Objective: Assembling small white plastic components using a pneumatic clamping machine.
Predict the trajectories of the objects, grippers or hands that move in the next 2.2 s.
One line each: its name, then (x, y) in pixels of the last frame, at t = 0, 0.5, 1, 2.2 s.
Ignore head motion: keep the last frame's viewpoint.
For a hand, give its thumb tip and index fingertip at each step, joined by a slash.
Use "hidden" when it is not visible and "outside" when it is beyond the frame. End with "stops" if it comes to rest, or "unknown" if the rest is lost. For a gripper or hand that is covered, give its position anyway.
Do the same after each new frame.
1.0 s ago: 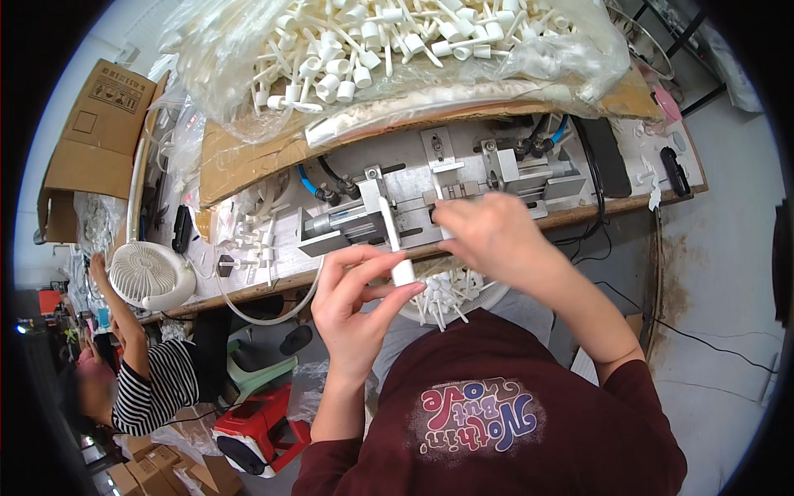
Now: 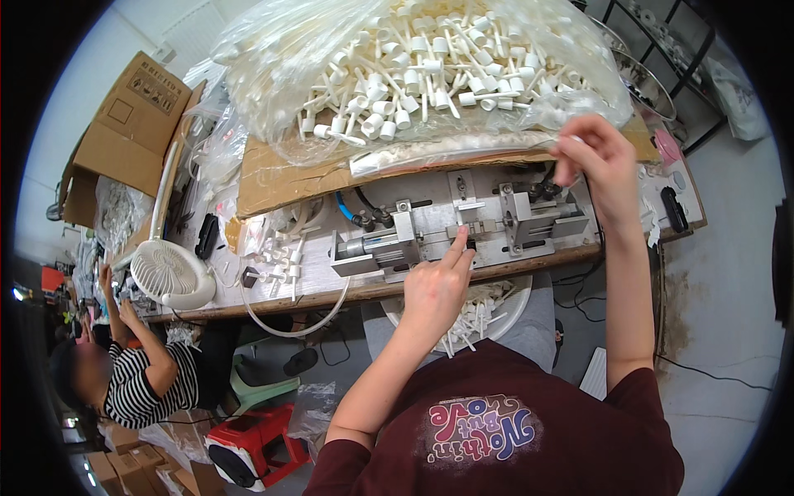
white plastic cap with long stem: (443, 304) (449, 315) hidden (484, 279)
left hand: (468, 275)/(468, 255) (461, 312)/(469, 292) (519, 289)/(507, 247) (483, 306)/(481, 269)
right hand: (562, 137)/(562, 134) (646, 215)/(656, 205) (602, 220)/(605, 230) (486, 237)/(482, 220)

